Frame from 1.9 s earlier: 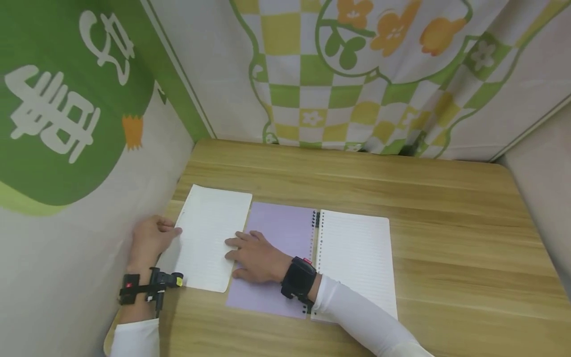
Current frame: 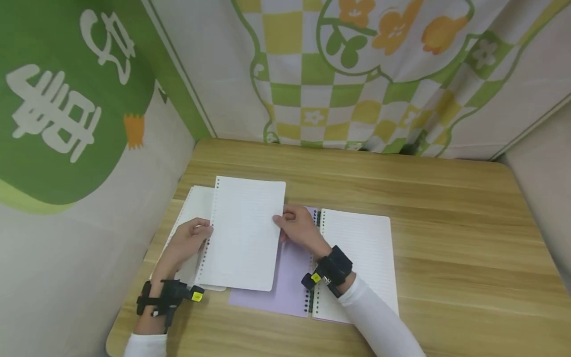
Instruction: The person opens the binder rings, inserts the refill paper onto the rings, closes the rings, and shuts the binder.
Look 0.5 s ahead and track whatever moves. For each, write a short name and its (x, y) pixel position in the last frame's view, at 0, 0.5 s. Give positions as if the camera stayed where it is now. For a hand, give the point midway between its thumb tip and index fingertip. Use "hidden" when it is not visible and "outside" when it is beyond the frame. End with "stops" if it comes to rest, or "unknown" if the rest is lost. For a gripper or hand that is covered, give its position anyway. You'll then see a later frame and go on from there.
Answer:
white punched refill sheet: (243, 233) (283, 236)
left hand: (206, 225) (241, 226)
right hand: (266, 215) (307, 228)

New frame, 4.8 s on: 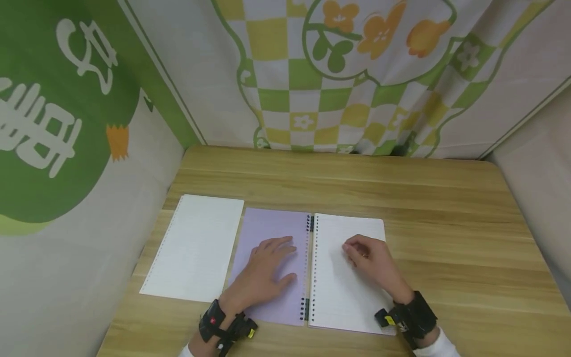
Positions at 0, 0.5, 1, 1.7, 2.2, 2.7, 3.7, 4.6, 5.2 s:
white punched refill sheet: (195, 247) (195, 247) (195, 247) (199, 247) (195, 244) (197, 240) (276, 242) (342, 261) (357, 266)
left hand: (288, 259) (211, 229) (172, 230) (164, 234) (155, 228) (161, 226) (240, 228) (298, 244) (310, 247)
right hand: (335, 247) (251, 247) (223, 269) (221, 272) (223, 268) (231, 239) (292, 231) (360, 255) (373, 261)

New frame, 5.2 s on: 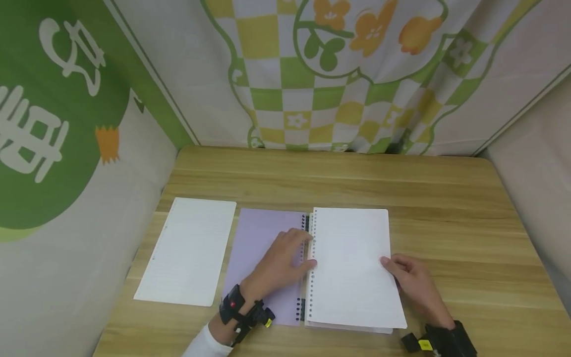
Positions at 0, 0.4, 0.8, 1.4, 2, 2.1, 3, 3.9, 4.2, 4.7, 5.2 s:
left hand: (306, 247) (313, 256) (313, 252) (309, 246) (306, 271) (306, 276) (306, 278) (204, 230) (168, 234) (156, 238) (147, 236)
right hand: (369, 260) (367, 261) (366, 260) (365, 260) (366, 262) (366, 262) (374, 262) (258, 240) (218, 265) (213, 276) (212, 274)

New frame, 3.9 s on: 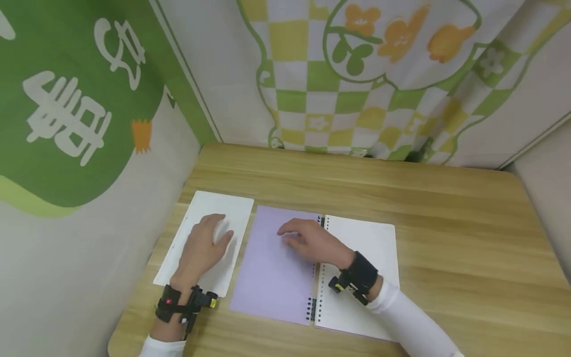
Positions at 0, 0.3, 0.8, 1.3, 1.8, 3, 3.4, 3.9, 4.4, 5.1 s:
white punched refill sheet: (207, 241) (207, 241) (210, 242) (208, 239) (204, 234) (316, 253) (350, 267) (366, 273) stops
left hand: (223, 224) (189, 225) (177, 228) (170, 226) (164, 220) (274, 238) (301, 249) (320, 255) (325, 252) (322, 262)
right hand: (275, 237) (235, 258) (229, 268) (229, 267) (239, 234) (339, 239) (369, 252) (385, 260) stops

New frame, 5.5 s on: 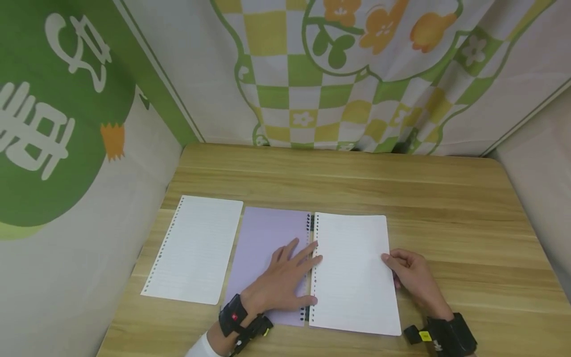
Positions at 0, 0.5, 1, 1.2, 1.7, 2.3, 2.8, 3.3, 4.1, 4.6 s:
white punched refill sheet: (195, 248) (195, 248) (195, 248) (195, 248) (195, 248) (195, 248) (191, 242) (206, 241) (279, 248) (330, 266)
right hand: (372, 254) (376, 254) (368, 247) (342, 241) (256, 250) unknown

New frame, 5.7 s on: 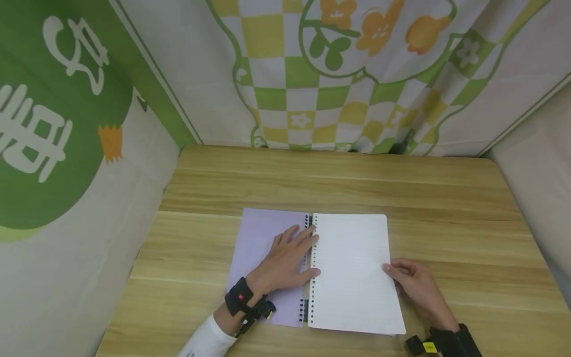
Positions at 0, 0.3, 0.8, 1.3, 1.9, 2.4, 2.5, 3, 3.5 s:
right hand: (374, 263) (373, 262) (371, 263) (371, 264) (378, 257) (323, 218) (315, 215) (309, 217) (306, 217)

